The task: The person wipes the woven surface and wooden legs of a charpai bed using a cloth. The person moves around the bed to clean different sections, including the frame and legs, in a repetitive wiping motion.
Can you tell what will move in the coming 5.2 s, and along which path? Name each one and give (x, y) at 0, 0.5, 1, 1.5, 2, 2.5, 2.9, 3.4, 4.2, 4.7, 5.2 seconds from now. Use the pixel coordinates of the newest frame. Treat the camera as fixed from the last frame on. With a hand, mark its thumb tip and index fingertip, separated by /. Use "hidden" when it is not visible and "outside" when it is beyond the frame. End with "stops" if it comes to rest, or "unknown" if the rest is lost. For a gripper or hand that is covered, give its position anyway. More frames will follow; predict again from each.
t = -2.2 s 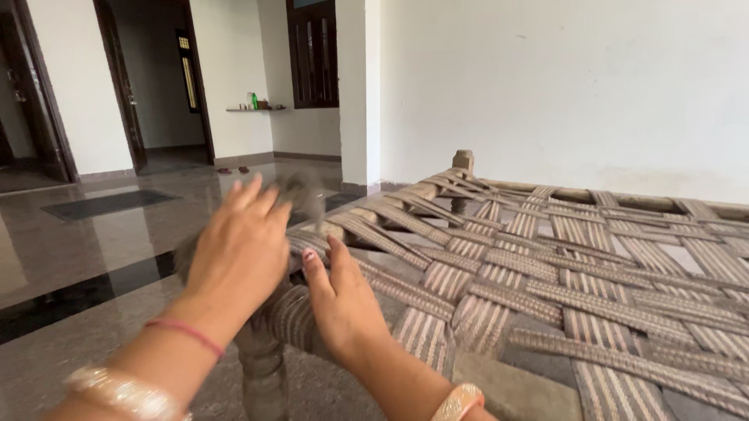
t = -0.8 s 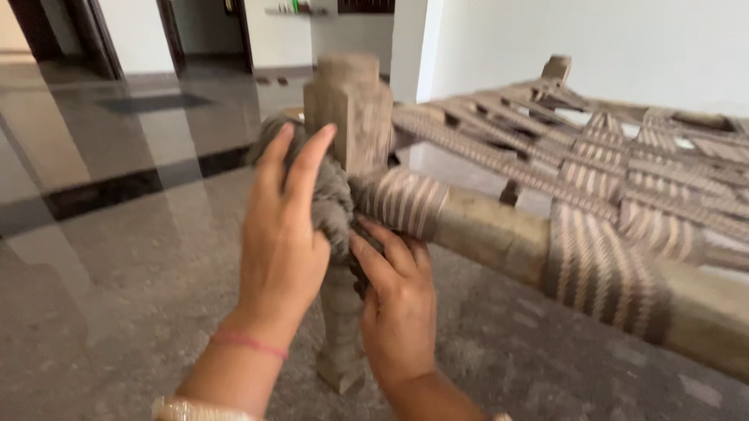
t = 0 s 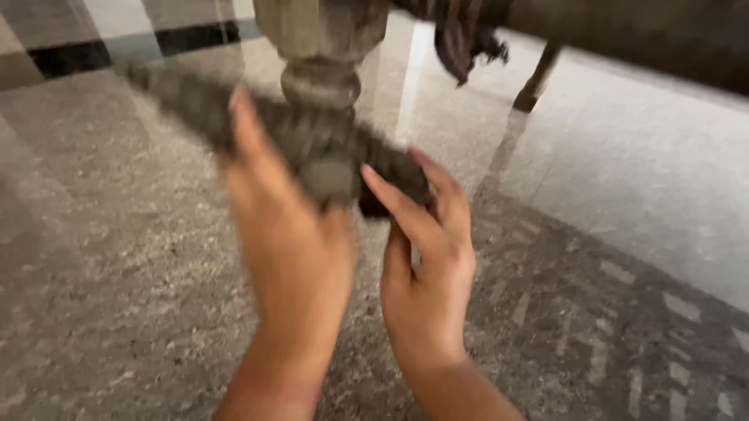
dark grey-brown cleaning cloth: (298, 146) (303, 275) (409, 188) (367, 283) (305, 236) (293, 290) (360, 289) (656, 115) hidden hidden hidden
left hand: (324, 201)/(246, 112) (317, 298)/(286, 250) (392, 219)/(401, 192) (363, 311)/(362, 282) (278, 260)/(277, 214) (307, 322)/(304, 314) (365, 335)/(356, 297) (579, 163)/(579, 136) unknown
right hand: (400, 232)/(375, 187) (350, 304)/(339, 306) (427, 255)/(417, 243) (373, 345)/(361, 326) (359, 287)/(340, 258) (346, 339)/(341, 321) (408, 272)/(390, 278) outside unknown

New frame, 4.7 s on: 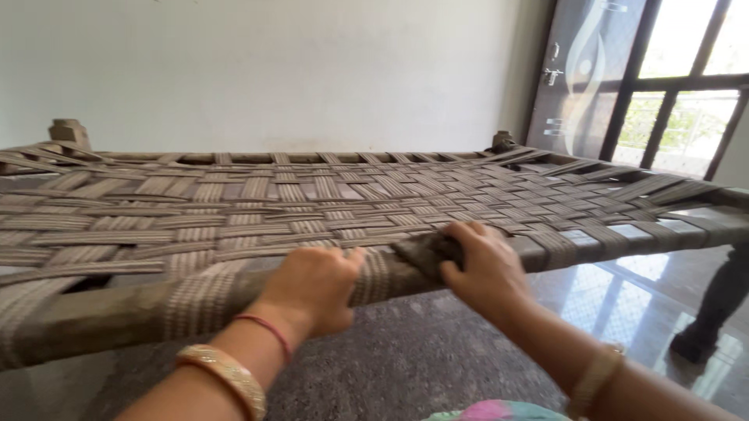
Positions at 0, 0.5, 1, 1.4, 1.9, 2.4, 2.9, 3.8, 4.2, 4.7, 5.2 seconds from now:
dark grey-brown cleaning cloth: (433, 253) (353, 239) (539, 231) (376, 248) (346, 260) (311, 314) (525, 308) (448, 309) (358, 370) (471, 291) (328, 318)
left hand: (343, 302)/(354, 260) (321, 295)/(322, 260) (328, 243)/(318, 249) (312, 222)/(312, 235) (212, 250)/(207, 255) (212, 267)/(199, 271) (379, 264)/(368, 250) (374, 261)/(360, 266) (392, 267)/(379, 256) (289, 235)/(269, 254) (205, 215)/(203, 242)
right hand: (449, 265)/(447, 231) (353, 251)/(360, 238) (562, 237)/(555, 238) (361, 257)/(359, 247) (367, 227)/(366, 231) (313, 329)/(296, 313) (550, 281)/(551, 270) (493, 285)/(467, 270) (375, 337)/(350, 337) (433, 243)/(448, 242) (321, 253)/(325, 240)

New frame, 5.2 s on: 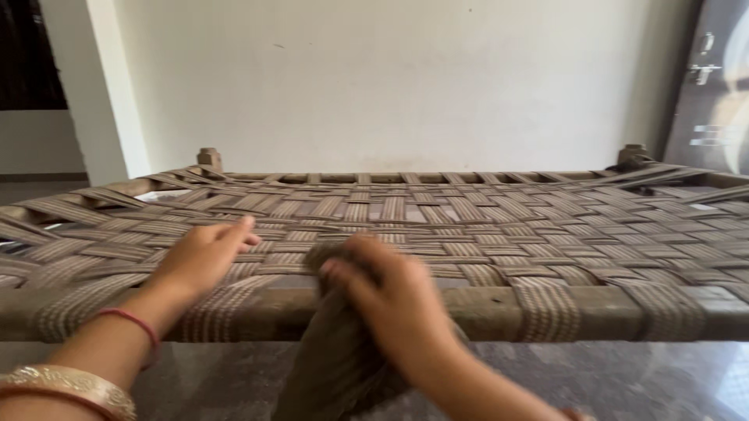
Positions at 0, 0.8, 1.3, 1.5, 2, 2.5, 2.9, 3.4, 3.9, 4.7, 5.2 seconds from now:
dark grey-brown cleaning cloth: (339, 345) (329, 319) (572, 320) (728, 345) (721, 354) (672, 345) (559, 412) outside (610, 334) (493, 304) (505, 311)
left hand: (247, 220)/(250, 245) (187, 247)/(194, 267) (505, 232)/(485, 231) (594, 248)/(566, 253) (611, 246)/(576, 270) (621, 309)/(582, 285) (628, 298)/(585, 279) (588, 279)/(564, 283) (477, 264)/(458, 274) (416, 215)/(429, 231) (418, 205)/(425, 222)
right hand: (339, 270)/(350, 256) (220, 300)/(228, 288) (572, 264)/(577, 244) (720, 273)/(736, 264) (599, 294)/(617, 299) outside (592, 338)/(565, 325) (688, 276)/(713, 283) (627, 250)/(654, 250) (541, 219)/(542, 217) (477, 254)/(485, 251)

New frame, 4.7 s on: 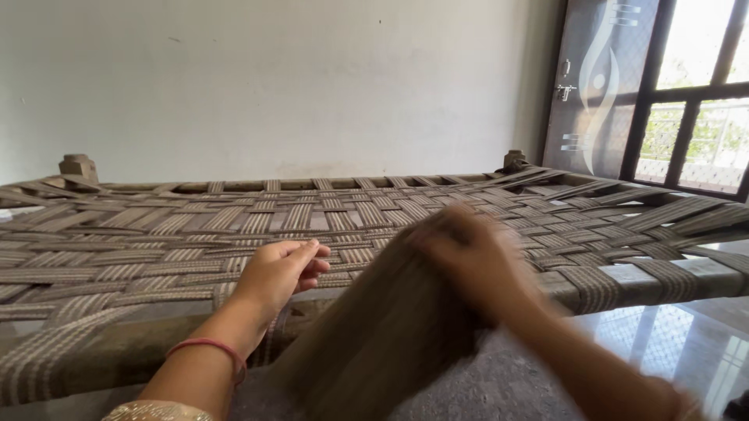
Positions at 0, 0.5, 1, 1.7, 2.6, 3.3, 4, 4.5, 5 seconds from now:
dark grey-brown cleaning cloth: (386, 327) (402, 331) (372, 359) (396, 387) (316, 402) (148, 387) outside outside (19, 416)
left hand: (309, 242)/(326, 256) (308, 234)/(320, 249) (317, 315)/(305, 318) (351, 371)/(341, 336) (428, 304)/(413, 300) (191, 278)/(158, 251) (194, 338)/(176, 341) outside (24, 320)/(21, 337)
right hand: (423, 240)/(426, 237) (373, 276)/(382, 272) (380, 374)/(392, 367) (446, 353)/(426, 332) (440, 290)/(436, 277) (349, 303)/(350, 298) (166, 328)/(165, 298) (159, 313)/(214, 338) (82, 328)/(147, 298)

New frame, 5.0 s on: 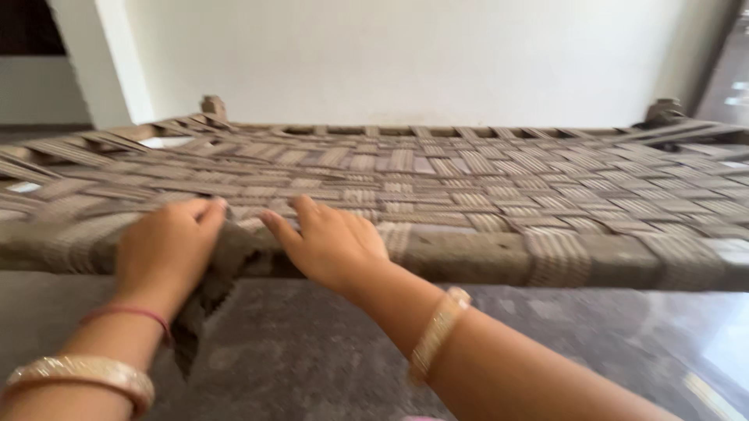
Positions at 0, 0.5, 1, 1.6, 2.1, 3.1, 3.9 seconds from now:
dark grey-brown cleaning cloth: (217, 275) (270, 256) (675, 179) (693, 215) outside outside outside
left hand: (218, 206)/(214, 220) (361, 189)/(350, 197) (581, 129)/(617, 130) (662, 184)/(627, 203) (678, 205)/(625, 230) outside outside
right hand: (264, 214)/(298, 202) (432, 216)/(426, 183) (713, 131)/(732, 102) (659, 219)/(669, 223) outside outside outside

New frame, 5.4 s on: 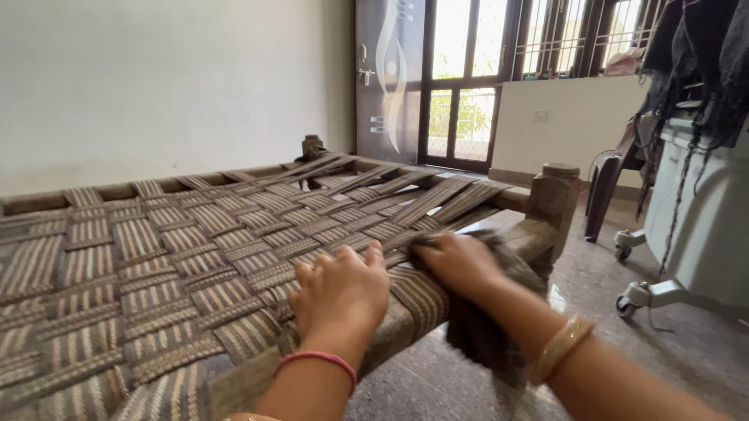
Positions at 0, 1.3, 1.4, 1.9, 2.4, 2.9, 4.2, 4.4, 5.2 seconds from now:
dark grey-brown cleaning cloth: (486, 304) outside outside (478, 361) (423, 394) (499, 292) (416, 320) (367, 323) (368, 353)
left hand: (373, 248)/(342, 262) (210, 276)/(209, 308) (198, 265)/(221, 296) (371, 339)/(334, 293) (420, 333)/(388, 297) (411, 297)/(381, 294) (255, 324)/(244, 341) (243, 302)/(232, 324) (215, 262)/(238, 299)
right hand: (419, 249)/(420, 251) (219, 390)/(227, 367) outside/(165, 403) (523, 300)/(474, 293) (494, 307)/(458, 306) (504, 242)/(496, 243) (400, 275)/(406, 270) (358, 310)/(352, 302) (339, 281)/(350, 279)

